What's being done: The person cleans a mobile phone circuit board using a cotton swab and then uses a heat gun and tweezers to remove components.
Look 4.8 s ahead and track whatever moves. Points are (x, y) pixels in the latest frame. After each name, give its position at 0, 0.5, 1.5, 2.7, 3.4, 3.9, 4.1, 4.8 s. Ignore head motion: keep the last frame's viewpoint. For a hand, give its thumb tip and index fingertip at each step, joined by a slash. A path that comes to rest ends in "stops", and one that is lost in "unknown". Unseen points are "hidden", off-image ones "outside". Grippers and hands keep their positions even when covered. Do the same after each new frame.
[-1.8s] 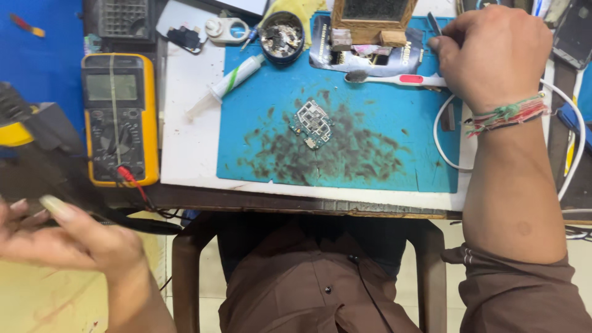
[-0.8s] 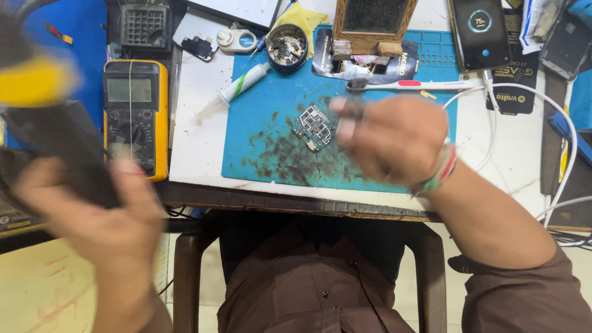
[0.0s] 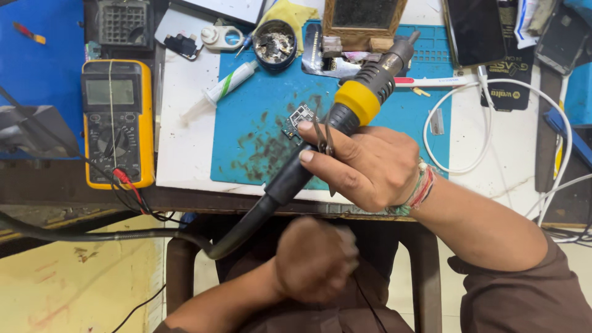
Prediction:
black and yellow heat gun: (346, 115) (321, 127) (241, 75) (247, 46) (247, 61) (245, 51) (266, 65) (173, 46)
metal tweezers: (326, 148) (343, 134) (374, 109) (345, 113) (355, 119) (359, 109) (376, 112) (328, 122)
small phone circuit board: (299, 120) (299, 120) (299, 120) (299, 120) hidden hidden hidden (300, 132)
left hand: (339, 261)/(340, 241) (265, 209)/(252, 152) (172, 13)/(217, 23) (320, 28)/(286, 56) (310, 52)/(282, 68) (313, 50)/(298, 56) (331, 74)/(290, 76) (247, 30)/(249, 62)
right hand: (325, 157)/(306, 146) (325, 183)/(319, 156) (338, 127)/(349, 91) (324, 147)/(335, 103) (342, 124)/(343, 92) (343, 115)/(347, 93) (343, 107)/(344, 93) (297, 162)/(316, 109)

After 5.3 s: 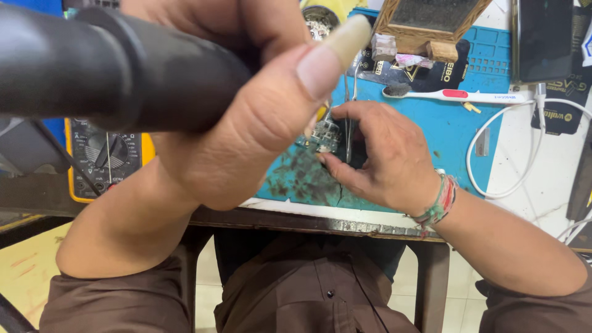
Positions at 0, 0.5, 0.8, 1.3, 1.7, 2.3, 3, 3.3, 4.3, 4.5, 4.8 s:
black and yellow heat gun: (199, 85) (287, 103) (293, 104) (279, 92) (262, 79) (262, 91) (284, 94) (286, 94) (304, 92) (305, 100) (305, 99)
metal tweezers: (349, 120) (403, 131) (419, 127) (424, 135) (361, 145) (367, 131) (417, 123) (408, 124) (414, 133) (411, 135) (407, 139)
left hand: (327, 70)/(295, 113) (372, 102)/(319, 131) (370, 104)/(315, 133) (361, 88)/(319, 120) (354, 83)/(311, 115) (366, 84)/(309, 123) (370, 94)/(317, 124) (377, 93)/(317, 125) (407, 90)/(343, 119) (395, 98)/(341, 123) (400, 98)/(344, 123)
right hand: (322, 160)/(336, 109) (376, 122)/(381, 104) (380, 117)/(379, 108) (368, 130)/(371, 115) (331, 158)/(345, 118) (345, 153)/(354, 108) (382, 126)/(385, 109) (377, 131)/(378, 116) (381, 139)/(387, 130) (376, 142)/(385, 134) (375, 144)/(381, 136)

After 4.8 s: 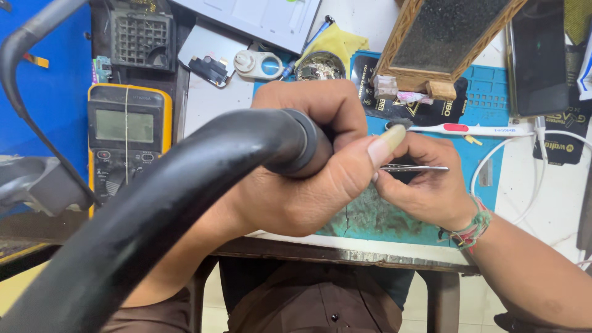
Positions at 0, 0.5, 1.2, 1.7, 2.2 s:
metal tweezers: (407, 168) (401, 170) (408, 180) (407, 181) (408, 175)
left hand: (391, 149)/(343, 168) (383, 141)/(334, 162) (382, 142)/(333, 164) (380, 144)/(330, 165) (381, 142)/(329, 159)
right hand: (376, 172)/(382, 166) (372, 175)/(379, 163) (375, 184)/(382, 170) (373, 188)/(379, 166) (376, 182)/(380, 159)

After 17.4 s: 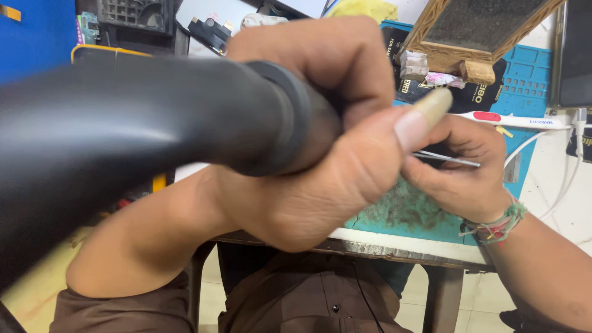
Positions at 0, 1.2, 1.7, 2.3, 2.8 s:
metal tweezers: (439, 157) (421, 143) (423, 143) (421, 148) (416, 152)
right hand: (404, 162)/(415, 149) (398, 148)/(409, 137) (397, 146)/(410, 136) (396, 154)/(409, 143) (391, 158)/(403, 146)

